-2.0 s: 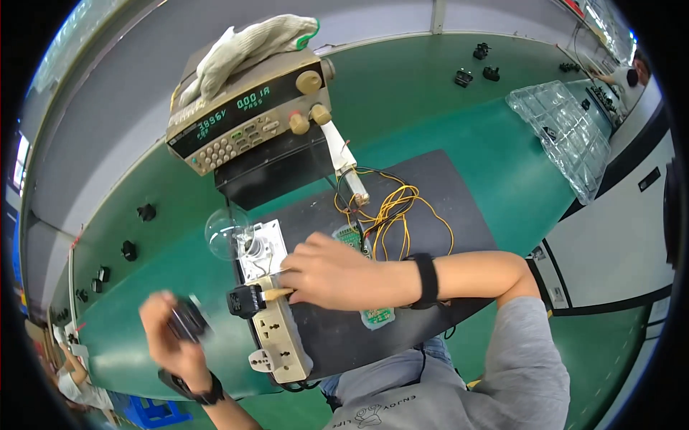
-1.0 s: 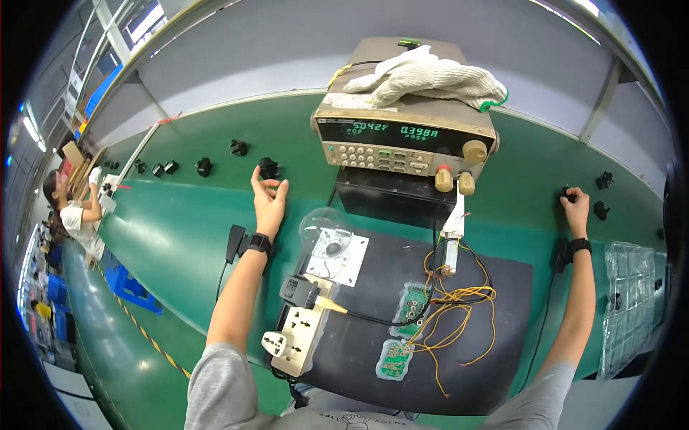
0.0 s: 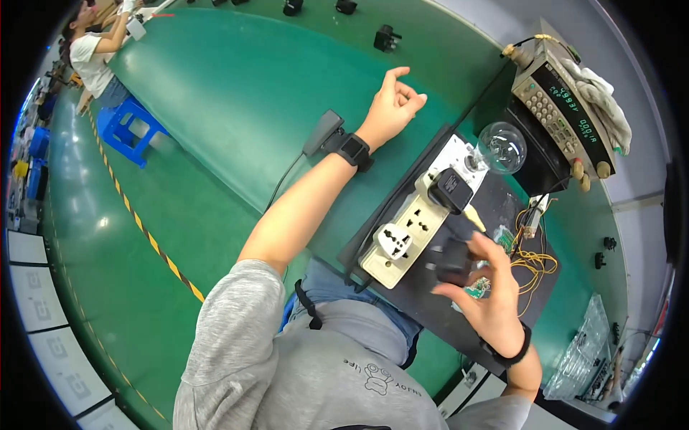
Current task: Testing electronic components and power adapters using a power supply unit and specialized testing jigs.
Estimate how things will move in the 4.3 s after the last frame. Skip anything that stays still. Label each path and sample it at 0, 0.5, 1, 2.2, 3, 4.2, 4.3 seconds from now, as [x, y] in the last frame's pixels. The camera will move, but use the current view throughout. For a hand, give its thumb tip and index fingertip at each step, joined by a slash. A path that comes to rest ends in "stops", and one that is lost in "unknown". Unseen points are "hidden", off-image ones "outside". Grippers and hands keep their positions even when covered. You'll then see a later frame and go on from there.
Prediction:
black power adapter: [450, 190] [450, 190] [450, 190] [444, 192] [395, 85] [429, 67] [429, 67]
black power adapter: [452, 261] [373, 236] [383, 250] [410, 251] stops
black power adapter: [600, 260] [600, 260] [600, 260] [600, 260] [600, 260] [576, 238] [574, 236]
black test cable with yellow USB plug: [474, 217] [474, 217] [474, 217] [435, 277] stops
left hand: [424, 97]/[406, 71] [430, 109]/[414, 81] [441, 113]/[432, 96] [438, 212]/[462, 183] [414, 97]/[404, 75] [414, 65]/[390, 49] [413, 66]/[391, 51]
right hand: [442, 291]/[474, 235] [413, 281]/[416, 240] [409, 278]/[409, 244] [431, 288]/[436, 277] [524, 251]/[546, 227] [594, 244]/[580, 217] [589, 245]/[576, 215]

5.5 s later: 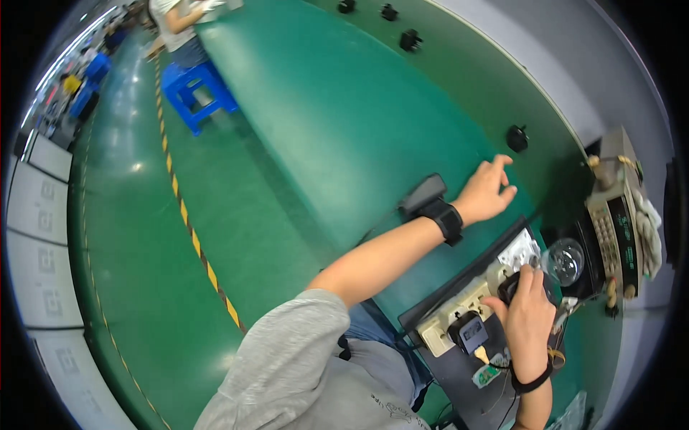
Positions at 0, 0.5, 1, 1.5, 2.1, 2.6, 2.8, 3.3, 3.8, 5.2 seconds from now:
black power adapter: [468, 332] [468, 332] [462, 326] [524, 221] [524, 157] [532, 154] [530, 160] [544, 159] [509, 136] [509, 136]
black power adapter: [611, 311] [611, 311] [611, 311] [611, 311] [611, 311] [601, 311] [597, 311] [588, 311] [589, 341] [498, 331]
black test cable with yellow USB plug: [482, 355] [482, 355] [492, 351] [521, 313] stops
left hand: [510, 190]/[506, 161] [518, 233]/[520, 209] [439, 341]/[475, 315] [502, 228]/[510, 187] [511, 159]/[503, 132] [510, 155]/[495, 108] [509, 149]/[495, 110] [528, 154]/[502, 111] [520, 142]/[490, 105] [493, 164]/[476, 141]
right hand: [486, 300]/[524, 267] [494, 324]/[534, 288] [482, 358]/[490, 346] [511, 318]/[517, 307] [546, 318]/[557, 313] [612, 269]/[616, 288] [602, 268]/[607, 272] [584, 315]/[586, 307] [586, 336]/[597, 326] [474, 351]/[500, 312]

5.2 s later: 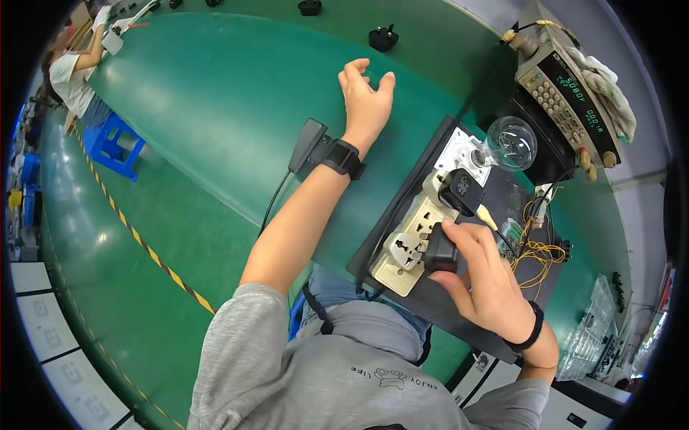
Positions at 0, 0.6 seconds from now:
black power adapter: [441, 248] [416, 258]
right hand: [443, 277]/[449, 225] [419, 293]/[406, 243]

